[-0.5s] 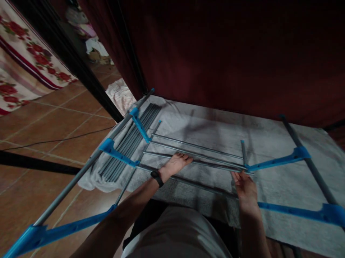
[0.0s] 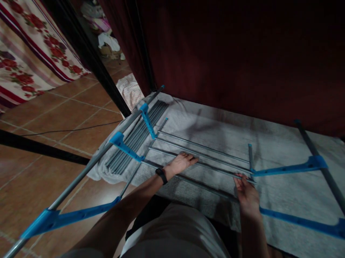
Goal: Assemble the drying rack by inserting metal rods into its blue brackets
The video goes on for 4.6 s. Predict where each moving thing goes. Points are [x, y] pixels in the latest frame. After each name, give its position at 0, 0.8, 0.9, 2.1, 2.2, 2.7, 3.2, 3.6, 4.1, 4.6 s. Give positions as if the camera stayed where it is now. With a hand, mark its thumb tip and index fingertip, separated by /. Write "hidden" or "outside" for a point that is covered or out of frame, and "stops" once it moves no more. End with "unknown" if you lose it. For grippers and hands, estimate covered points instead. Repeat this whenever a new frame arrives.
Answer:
silver metal rod: [198, 163] [203, 164] [203, 163] [192, 157] [193, 157] [194, 155] stops
left hand: [189, 163]/[197, 161] [165, 153]/[168, 153] [160, 151]/[163, 149] unknown
right hand: [242, 178]/[245, 179] [246, 177]/[248, 181] [247, 176]/[248, 180] [251, 170]/[252, 174] [252, 168]/[253, 172] [256, 164]/[256, 169] stops

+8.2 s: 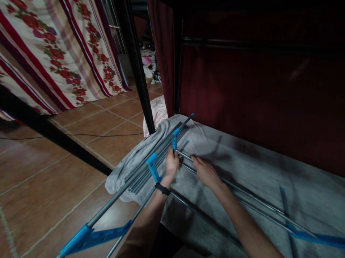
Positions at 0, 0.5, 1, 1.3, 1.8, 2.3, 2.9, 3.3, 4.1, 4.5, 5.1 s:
silver metal rod: [226, 181] [226, 181] [227, 182] [227, 182] [227, 183] [227, 182] [227, 182] [227, 182] [230, 183] [231, 182] [236, 183]
right hand: [197, 165]/[191, 158] [197, 167]/[191, 159] [197, 167]/[190, 161] [197, 168]/[190, 161] [196, 168]/[190, 162] [194, 166]/[190, 161] [194, 167]/[190, 162] [192, 167]/[190, 163] [191, 165]/[189, 166] [210, 179]/[209, 170] [228, 186]/[224, 182]

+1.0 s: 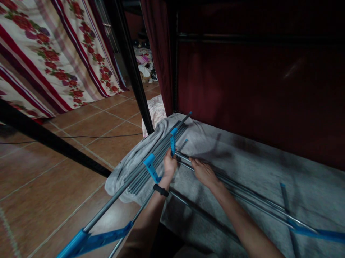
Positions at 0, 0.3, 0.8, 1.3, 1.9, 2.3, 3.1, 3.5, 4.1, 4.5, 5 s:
silver metal rod: [226, 181] [227, 181] [227, 181] [226, 180] [226, 181] [227, 180] [230, 181] [229, 180] [233, 181] stops
right hand: [196, 166]/[190, 160] [196, 167]/[190, 160] [195, 167]/[189, 161] [194, 165]/[189, 159] [193, 166]/[189, 161] [191, 165]/[189, 162] [190, 164]/[189, 165] [210, 177]/[208, 168] [228, 183]/[224, 180] stops

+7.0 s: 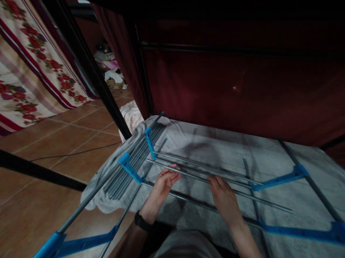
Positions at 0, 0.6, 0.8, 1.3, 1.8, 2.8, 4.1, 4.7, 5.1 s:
silver metal rod: [210, 182] [189, 174] [189, 174] [192, 178] [198, 181] [201, 185] [194, 180] [194, 179] [197, 180]
left hand: [175, 172]/[174, 167] [164, 170]/[163, 167] [164, 169]/[165, 167] [166, 172]/[167, 169] [159, 168]/[160, 165] [157, 168]/[157, 167] [156, 168]/[154, 164] [151, 166]/[153, 165] [154, 167]/[156, 166]
right hand: [213, 186]/[206, 181] [242, 195]/[244, 187] [251, 198]/[257, 196] [245, 194]/[245, 198] [250, 196]/[250, 200] unknown

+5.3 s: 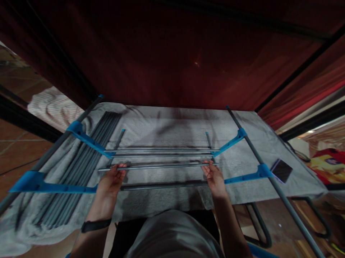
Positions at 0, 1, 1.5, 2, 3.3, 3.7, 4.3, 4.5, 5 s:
silver metal rod: [163, 166] [169, 167] [172, 168] [153, 161] [171, 153] [165, 161] [159, 167] [160, 168] [165, 167]
left hand: [119, 168]/[118, 166] [145, 168]/[140, 168] [154, 169]/[150, 169] [160, 162]/[157, 161] [151, 163]/[160, 154] [148, 170]/[160, 161] [150, 173]/[161, 166] [152, 172]/[161, 167] [146, 171]/[150, 169]
right hand: [209, 162]/[211, 164] [205, 166]/[207, 166] [204, 176]/[208, 169] [196, 168]/[196, 164] [189, 170]/[190, 167] [191, 169]/[191, 167] [203, 163]/[205, 163] [206, 162]/[208, 162] [210, 160]/[213, 166]

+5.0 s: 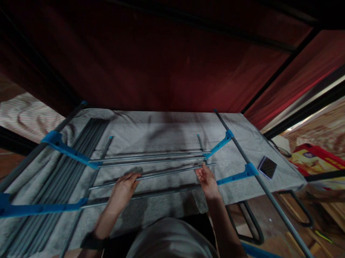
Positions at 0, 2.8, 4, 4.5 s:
silver metal rod: [157, 174] [163, 173] [153, 172] [150, 172]
left hand: [137, 180]/[141, 177] [116, 174]/[117, 176] [122, 173]/[116, 180] [122, 174]/[115, 179]

